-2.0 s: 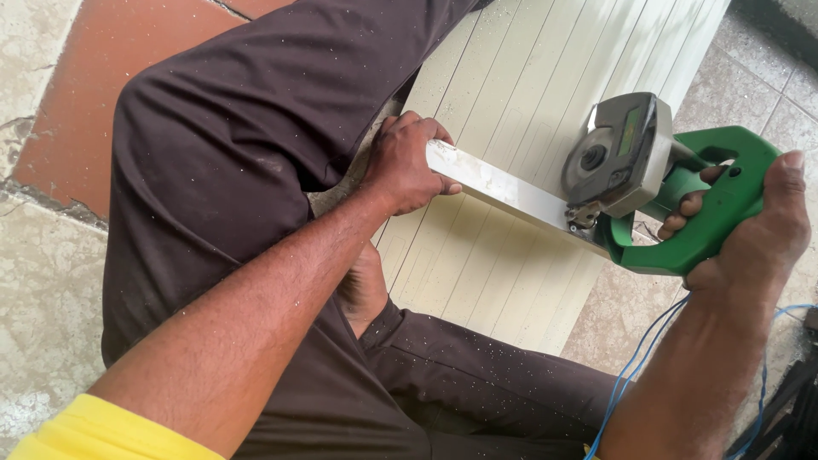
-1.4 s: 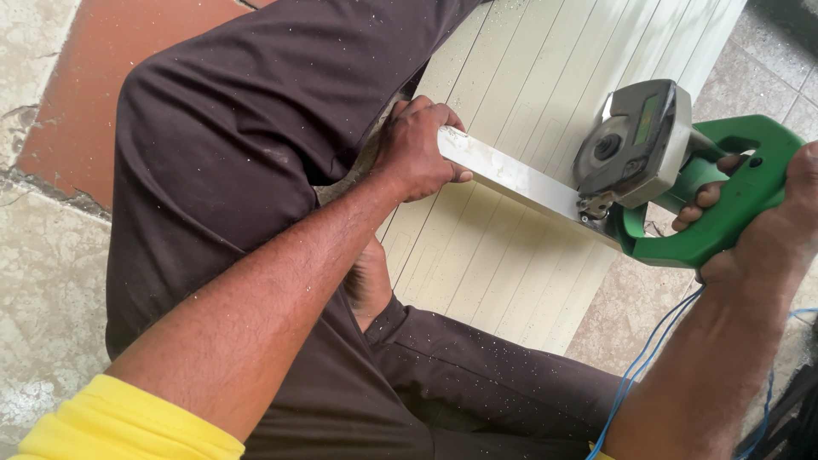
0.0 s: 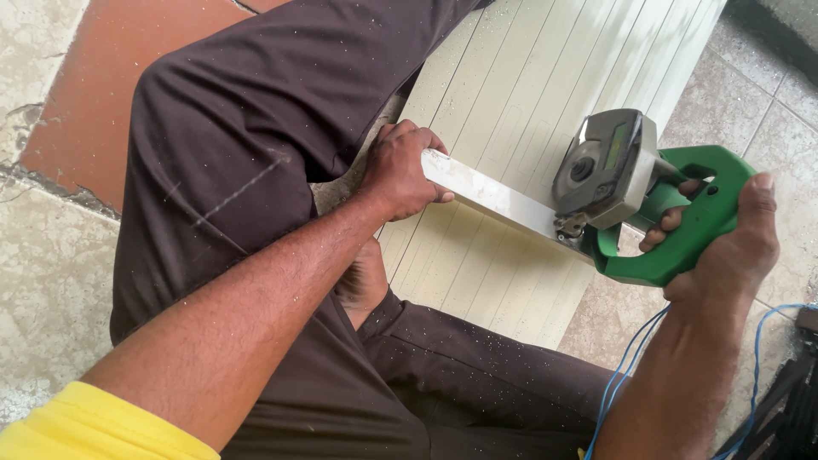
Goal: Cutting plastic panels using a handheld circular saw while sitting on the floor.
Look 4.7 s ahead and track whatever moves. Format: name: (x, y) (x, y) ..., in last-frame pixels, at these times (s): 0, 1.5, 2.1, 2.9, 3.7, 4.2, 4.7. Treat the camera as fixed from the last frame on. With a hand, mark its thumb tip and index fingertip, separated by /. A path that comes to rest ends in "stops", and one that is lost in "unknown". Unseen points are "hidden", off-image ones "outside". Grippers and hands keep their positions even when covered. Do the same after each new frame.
green circular saw with metal guide bar: (643, 202) (652, 189) (651, 186) (663, 174) (647, 184) (637, 192) (640, 200)
left hand: (448, 199)/(439, 153) (452, 190)/(441, 144) (451, 187)/(442, 140) (462, 172)/(452, 128) (451, 181)/(441, 136) (443, 187)/(436, 141) (448, 188)/(440, 142)
right hand: (773, 189)/(694, 197) (798, 169)/(709, 186) (797, 169)/(712, 182) (801, 171)/(719, 182) (785, 174)/(705, 188) (767, 182)/(689, 193) (768, 186)/(698, 188)

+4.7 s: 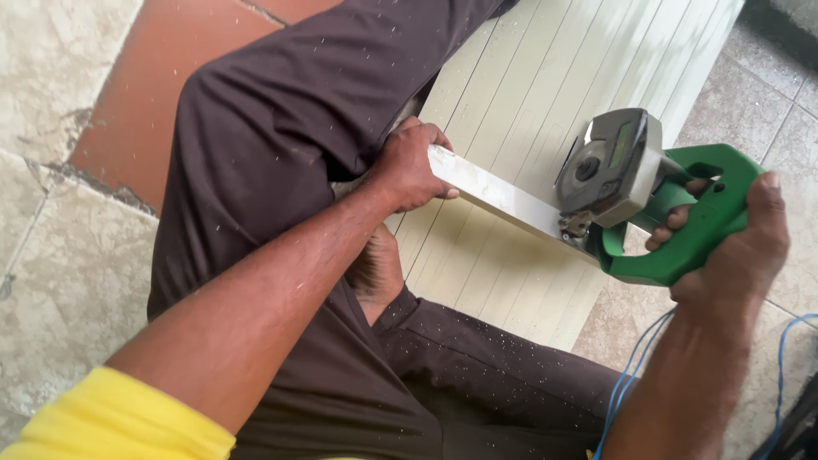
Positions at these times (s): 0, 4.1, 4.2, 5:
green circular saw with metal guide bar: (645, 201) outside stops
left hand: (453, 192)/(445, 147) (534, 282)/(508, 226) (525, 328)/(495, 278) (487, 282)/(493, 220)

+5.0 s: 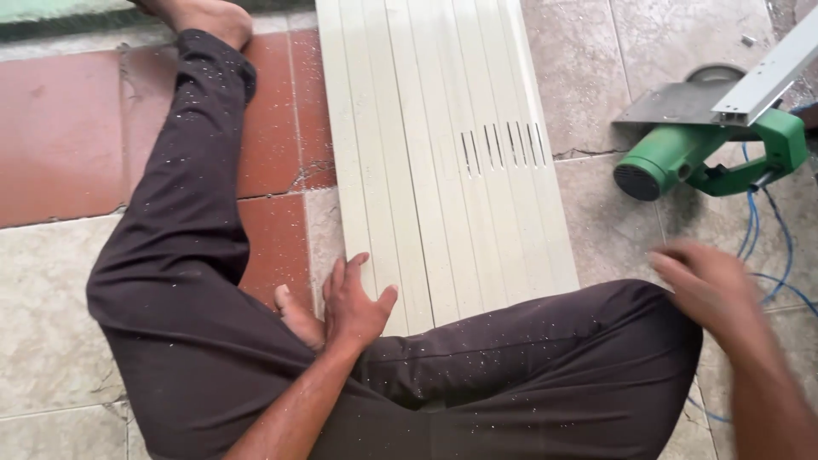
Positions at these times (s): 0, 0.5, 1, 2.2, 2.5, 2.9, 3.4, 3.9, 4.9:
green circular saw with metal guide bar: (709, 134) (709, 134) (701, 135) (380, 103) (375, 107) (371, 109) (370, 108) (372, 108) (367, 114)
left hand: (394, 290)/(362, 251) (382, 290)/(347, 248) (357, 261)/(347, 239) (364, 214)/(338, 195) stops
right hand: (671, 264)/(667, 262) (601, 178)/(604, 181) (785, 149)/(732, 154) (472, 93)/(473, 63) (487, 39)/(464, 85) stops

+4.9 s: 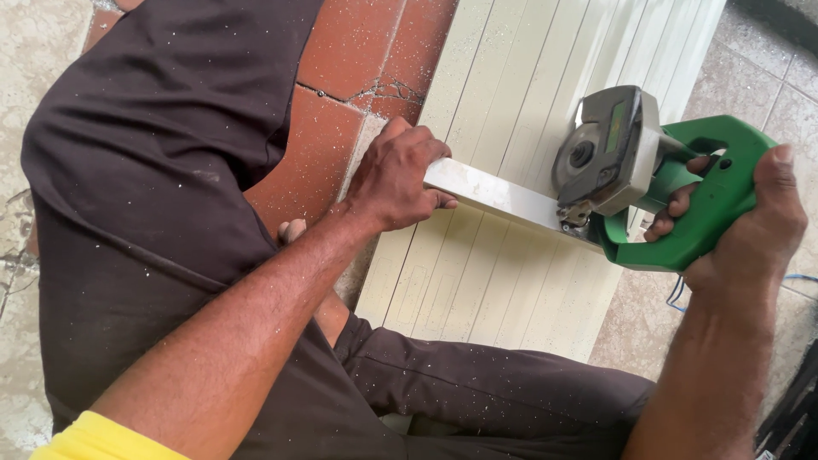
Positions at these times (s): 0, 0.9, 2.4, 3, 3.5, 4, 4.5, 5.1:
green circular saw with metal guide bar: (644, 181) (640, 183) (635, 197) (636, 192) (639, 190) (642, 180) (645, 178) (625, 196)
left hand: (457, 207)/(443, 158) (453, 211)/(439, 161) (447, 226)/(432, 175) (447, 218)/(433, 167) (448, 214)/(436, 166) (453, 205)/(441, 154) (455, 203)/(443, 152) (439, 216)/(427, 168)
right hand: (796, 161)/(701, 176) (785, 166)/(696, 182) (782, 171)/(693, 190) (780, 167)/(688, 186) (780, 167)/(697, 183) (786, 160)/(699, 181) (789, 161)/(703, 182) (760, 180)/(678, 192)

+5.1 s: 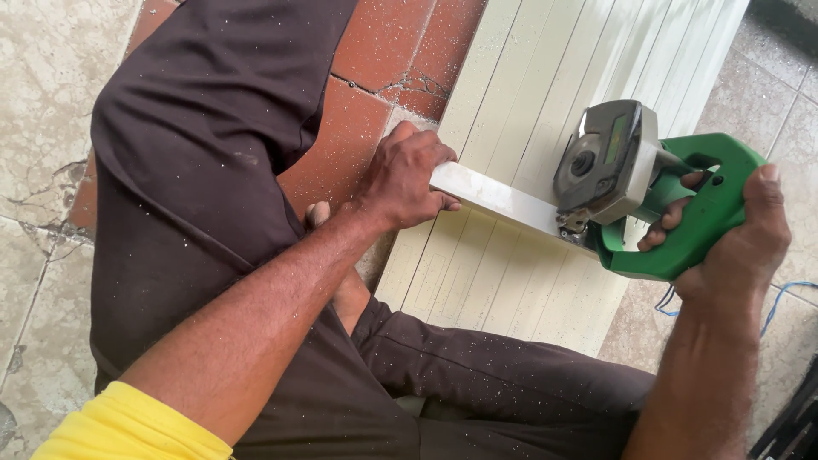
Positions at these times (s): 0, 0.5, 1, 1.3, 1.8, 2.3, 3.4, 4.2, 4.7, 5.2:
green circular saw with metal guide bar: (643, 193) (641, 196) (631, 188) (629, 186) (631, 185) (632, 179) (626, 177) (610, 193) (640, 191) (637, 188)
left hand: (459, 208)/(450, 161) (459, 211)/(450, 162) (448, 206)/(437, 156) (448, 204)/(435, 154) (446, 197)/(437, 147) (450, 192)/(439, 143) (446, 191)/(434, 144) (436, 205)/(426, 157) (460, 208)/(445, 159) (456, 200)/(445, 151)
right hand: (777, 181)/(695, 190) (774, 184)/(691, 193) (772, 155)/(681, 172) (762, 157)/(675, 176) (765, 161)/(681, 175) (770, 160)/(690, 178) (759, 161)/(681, 179) (728, 183)/(655, 194) (777, 172)/(695, 188) (773, 170)/(690, 185)

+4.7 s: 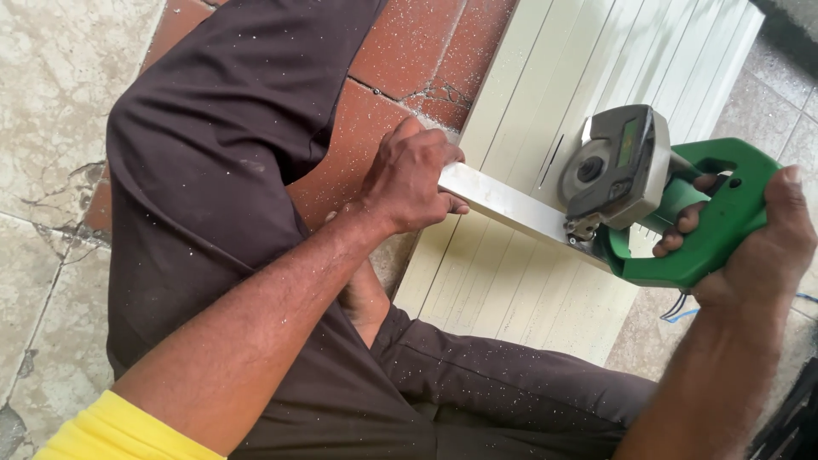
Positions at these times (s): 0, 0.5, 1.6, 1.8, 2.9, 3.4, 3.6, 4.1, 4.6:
green circular saw with metal guide bar: (656, 199) (664, 196) (647, 193) (643, 194) (628, 206) (738, 250) outside outside outside
left hand: (471, 213)/(456, 163) (467, 205)/(456, 155) (469, 201)/(455, 155) (469, 203)/(455, 155) (452, 208)/(442, 161) (491, 187)/(499, 98) (475, 161)/(463, 78) (446, 207)/(447, 157) (515, 210)/(523, 172)
right hand: (798, 182)/(712, 197) (794, 180)/(707, 194) (784, 184)/(702, 196) (782, 182)/(701, 196) (754, 185)/(681, 197) (746, 245)/(747, 221) (785, 303)/(782, 287) outside (806, 415)/(815, 382)

